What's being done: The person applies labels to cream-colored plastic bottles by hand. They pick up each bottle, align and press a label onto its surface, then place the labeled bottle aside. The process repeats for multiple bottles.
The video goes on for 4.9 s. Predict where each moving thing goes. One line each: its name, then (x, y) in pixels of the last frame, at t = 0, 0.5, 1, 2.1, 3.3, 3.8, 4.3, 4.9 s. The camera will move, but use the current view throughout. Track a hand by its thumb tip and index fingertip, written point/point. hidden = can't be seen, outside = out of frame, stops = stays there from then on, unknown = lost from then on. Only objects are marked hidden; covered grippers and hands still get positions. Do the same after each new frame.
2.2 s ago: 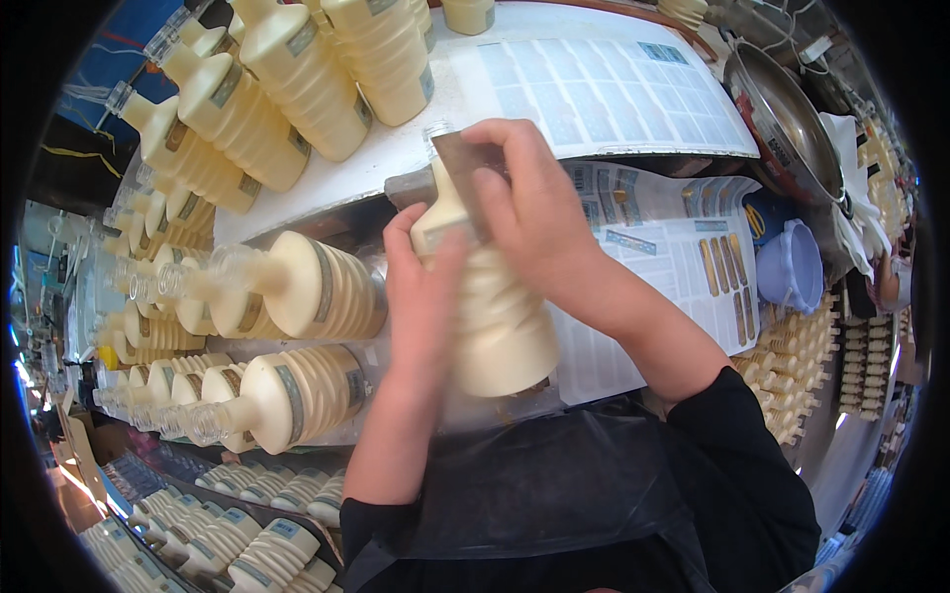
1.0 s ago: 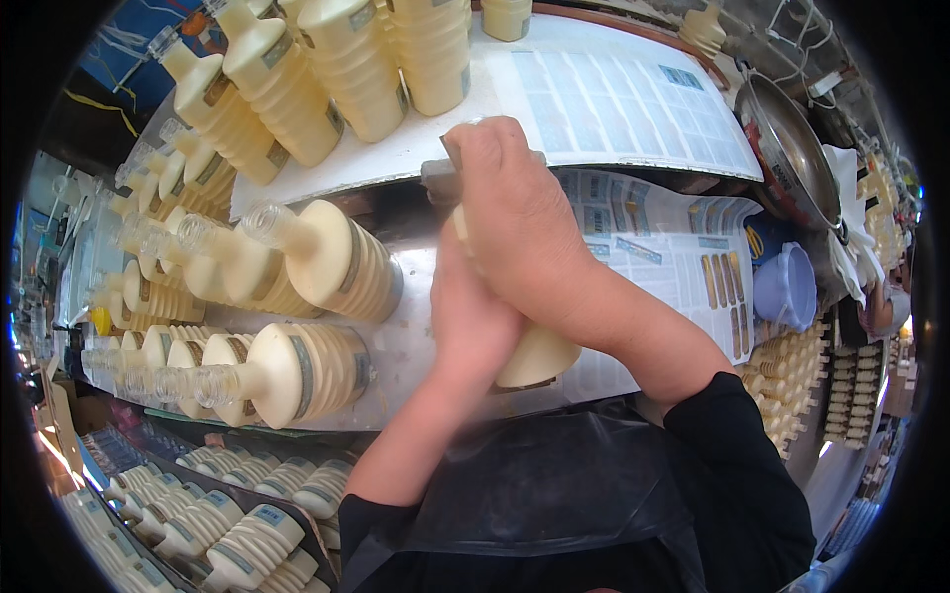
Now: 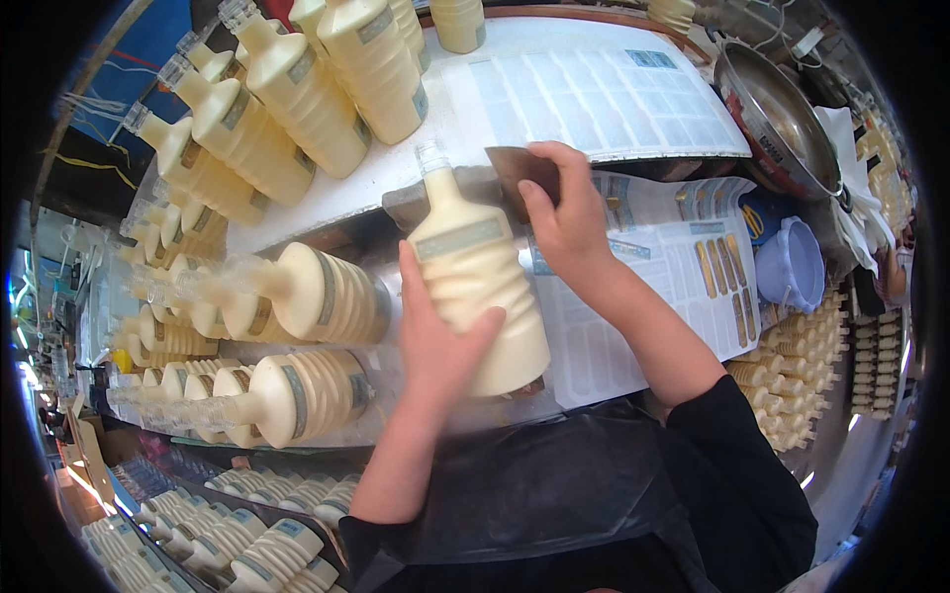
cream ribbed bottle: (478, 289) (466, 265) (477, 291) (473, 290) (471, 291) (474, 289) (473, 295) (475, 286)
brown flat scraper: (518, 175) (558, 166) (591, 159) (660, 175) (635, 173) (606, 147) (677, 231) (681, 205)
blue barcode label: (640, 58) (640, 58) (640, 58) (640, 58) (606, 78) (622, 95) (638, 114) (658, 135)
left hand: (498, 311)/(401, 243) (478, 293)/(437, 256) (486, 303)/(405, 238) (478, 317)/(398, 253) (478, 318)/(401, 256) (476, 308)/(401, 250) (480, 314)/(403, 252) (501, 376)/(424, 305)
right hand: (527, 188)/(538, 149) (412, 310)/(411, 299) (602, 145)/(592, 136) (651, 111)/(639, 99) (619, 119)/(607, 110) (606, 99)/(601, 93) (673, 170)/(665, 140) (671, 159)/(666, 148)

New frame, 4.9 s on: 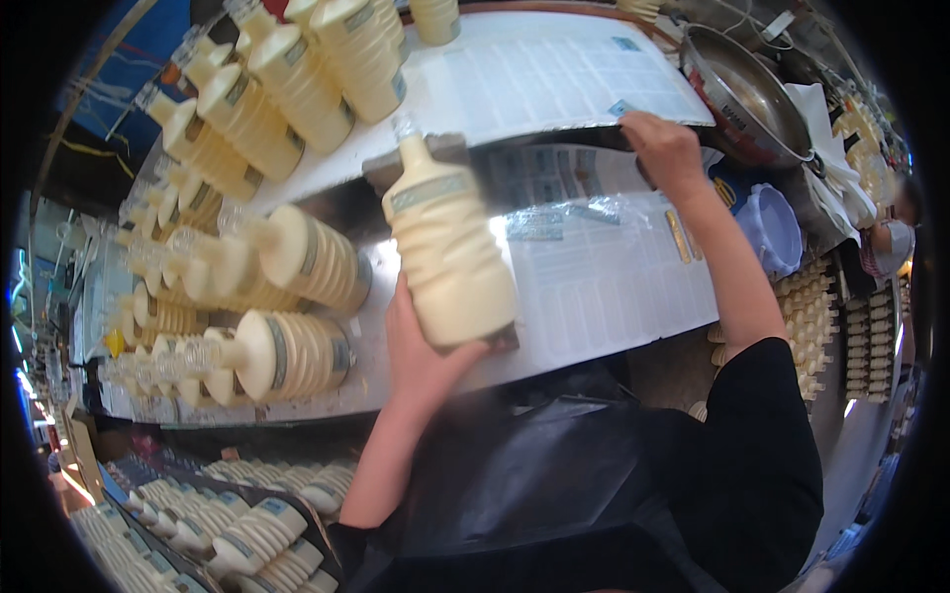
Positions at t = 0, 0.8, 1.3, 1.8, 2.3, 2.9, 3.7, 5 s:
brown flat scraper: (647, 173) (585, 276) (525, 359) (530, 357) (530, 355) (532, 355) (510, 268) hidden
blue barcode label: (620, 110) (469, 299) stops
left hand: (476, 338)/(400, 268) (452, 296)/(401, 258) (444, 304)/(401, 264) (456, 305)/(401, 265) (454, 308)/(401, 265) (459, 310)/(400, 264) (473, 314)/(397, 263) (423, 286)/(402, 260)
right hand: (634, 131)/(629, 121) (505, 325)/(496, 322) (486, 304)/(510, 247) (485, 304)/(510, 247) (486, 295)/(507, 240) (486, 300)/(507, 243) (510, 253)/(497, 238) (482, 367)/(471, 359)

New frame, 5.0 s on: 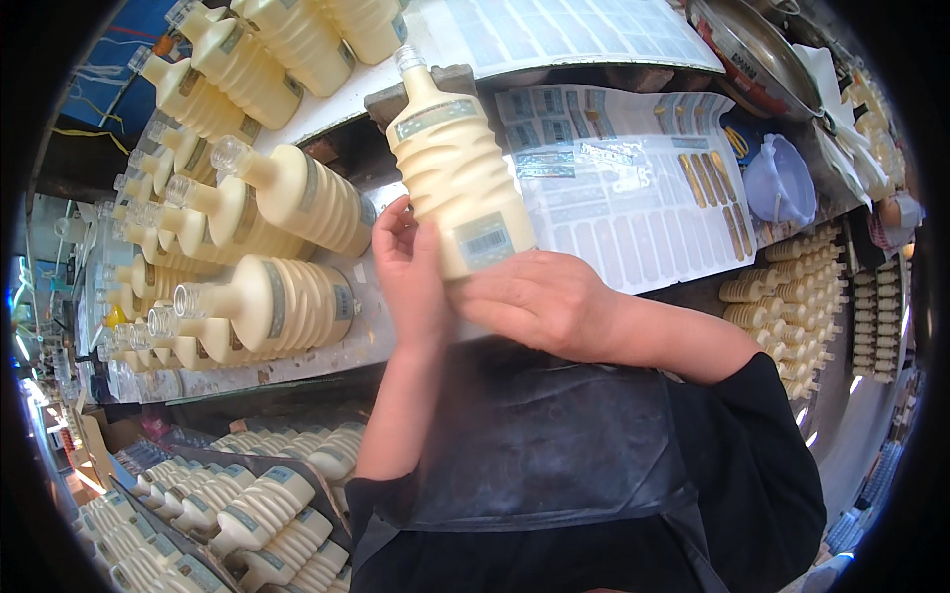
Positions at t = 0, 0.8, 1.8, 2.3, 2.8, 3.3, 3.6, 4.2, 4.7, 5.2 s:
cream ribbed bottle: (459, 178) (456, 180) (457, 180) (445, 192) (438, 210) (430, 219) (465, 228) outside outside outside
brown flat scraper: hidden (537, 207) (519, 240) (509, 258) (517, 282) (531, 257) (586, 202) (770, 298) hidden hidden
blue barcode label: (482, 240) (481, 240) (480, 243) (481, 258) (498, 259) (500, 275) (535, 283) (477, 81) outside outside
left hand: (430, 223)/(407, 198) (424, 229)/(414, 209) (391, 152)/(392, 140) (378, 99)/(391, 99) (364, 116)/(367, 114) (346, 141)/(346, 133) (411, 150)/(396, 131) outside outside outside
right hand: (497, 301)/(486, 291) (540, 226)/(528, 211) (476, 292)/(456, 277) (537, 273)/(524, 259) (507, 340)/(490, 333) (543, 238)/(538, 211) (594, 186)/(588, 163) (772, 264)/(762, 267) (737, 386)/(736, 393) (702, 412)/(702, 423)

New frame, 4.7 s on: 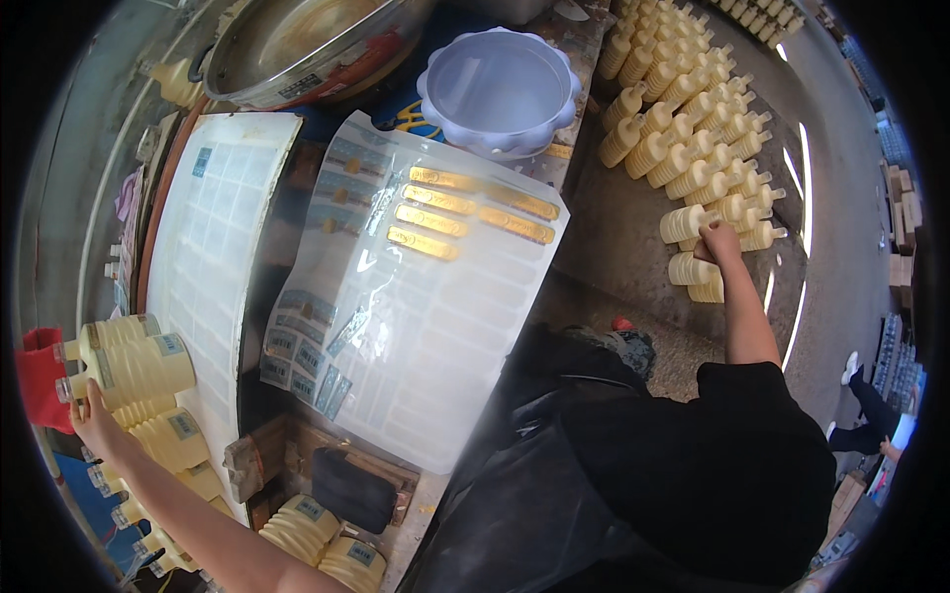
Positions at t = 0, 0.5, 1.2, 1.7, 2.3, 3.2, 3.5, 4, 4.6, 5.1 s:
cream ribbed bottle: (690, 268) (684, 269) (644, 297) (414, 491) (311, 459) stops
brown flat scraper: hidden hidden (719, 283) (390, 455) (392, 461) (455, 328) (514, 376) (509, 374) (554, 376) (497, 407)
narrow blue strip label: (353, 316) (353, 316) (353, 316) (353, 316) (353, 316) (363, 291) (404, 309) (395, 317) (479, 322) (434, 365)
left hand: (88, 377)/(76, 382) (129, 448)/(116, 437) (389, 376)/(370, 345) (435, 512)/(370, 429) (306, 492)/(269, 472) (319, 501)/(284, 483) (319, 498)/(284, 482) (314, 495)/(278, 477) (314, 494)/(279, 476) (307, 497)/(286, 471)
right hand: (704, 227)/(711, 229) (701, 262)/(711, 267) (685, 265)/(685, 253) (296, 477)/(278, 429) (329, 480)/(304, 432) (401, 300)/(378, 280) (480, 343)/(436, 314) (474, 344)/(435, 333) (506, 349)/(525, 355) (427, 381)/(437, 372)

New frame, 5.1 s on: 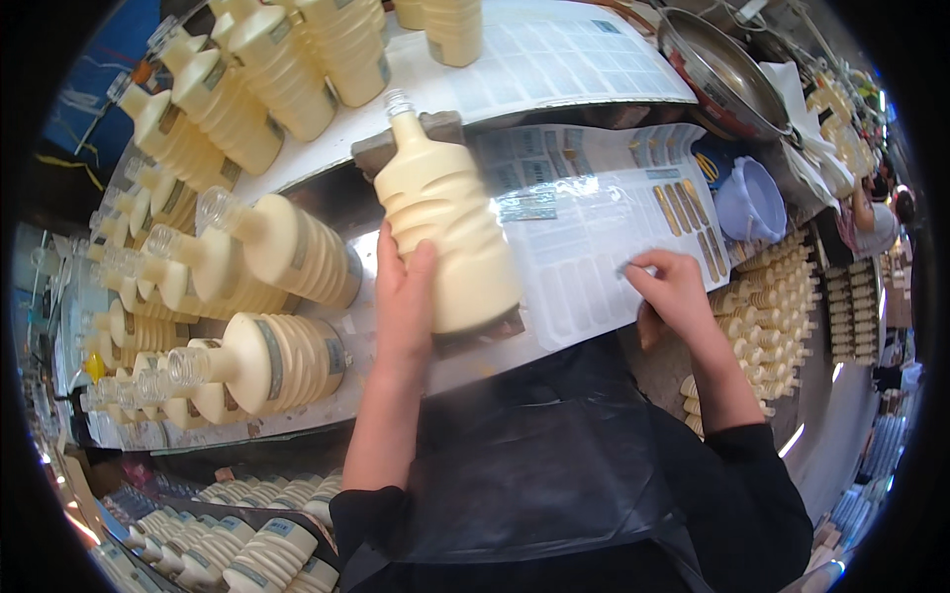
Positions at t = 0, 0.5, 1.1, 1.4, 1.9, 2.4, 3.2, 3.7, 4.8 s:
brown flat scraper: (649, 326) (527, 218) (525, 221) (516, 229) (526, 217) (526, 217) (521, 220) (510, 234) (500, 235)
narrow blue strip label: (623, 268) (411, 181) (421, 174) (412, 177) (423, 171) (418, 173) (424, 172) stops
left hand: (424, 240)/(406, 206) (389, 193)/(384, 176) (397, 179)/(391, 178) (391, 181)/(391, 178) (396, 179)/(398, 175) (388, 183)/(395, 172) (382, 188)/(386, 173) (396, 188)/(388, 172) (412, 173)/(398, 172)
right hand: (630, 267)/(630, 272) (448, 167)/(449, 174) (461, 166)/(465, 171) (453, 169)/(458, 172) (466, 165)/(471, 170) (466, 167)/(472, 174) (468, 163)/(475, 170) (447, 174)/(460, 164) (432, 172)/(461, 168)

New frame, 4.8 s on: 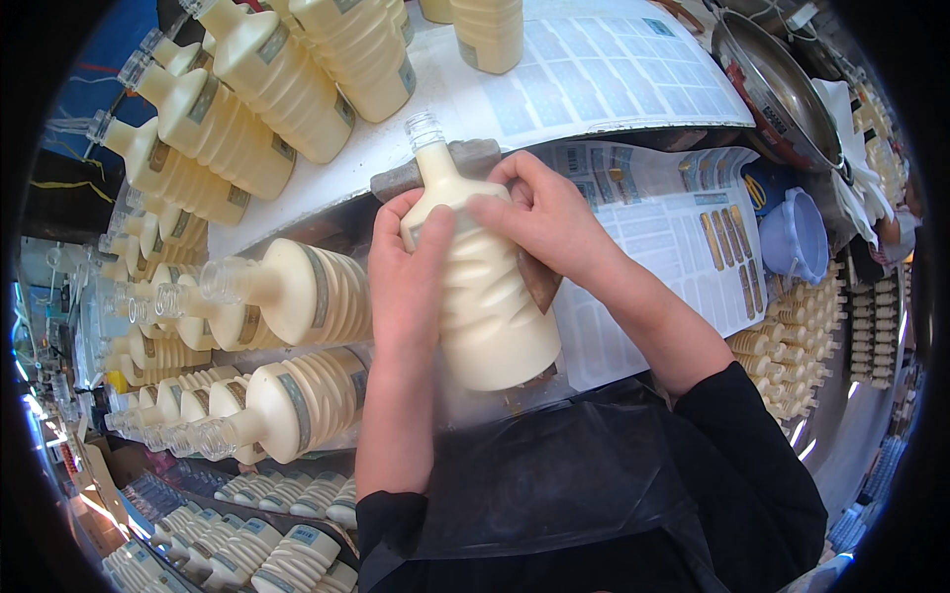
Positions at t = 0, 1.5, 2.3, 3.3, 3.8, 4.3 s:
brown flat scraper: (539, 279) (549, 275) (581, 267) (571, 320) (547, 285) (542, 284)
narrow blue strip label: (460, 221) (459, 222) (482, 212) (449, 230) stops
left hand: (443, 207)/(427, 197) (410, 226)/(412, 203) (490, 264)/(444, 217) (440, 280)/(435, 218) (393, 237)/(406, 210) (400, 232)/(412, 211)
right hand: (466, 209)/(498, 194) (491, 196)/(488, 184) (535, 186)/(517, 214) (524, 237)/(490, 198) (480, 206)/(488, 195) (481, 206)/(490, 194)

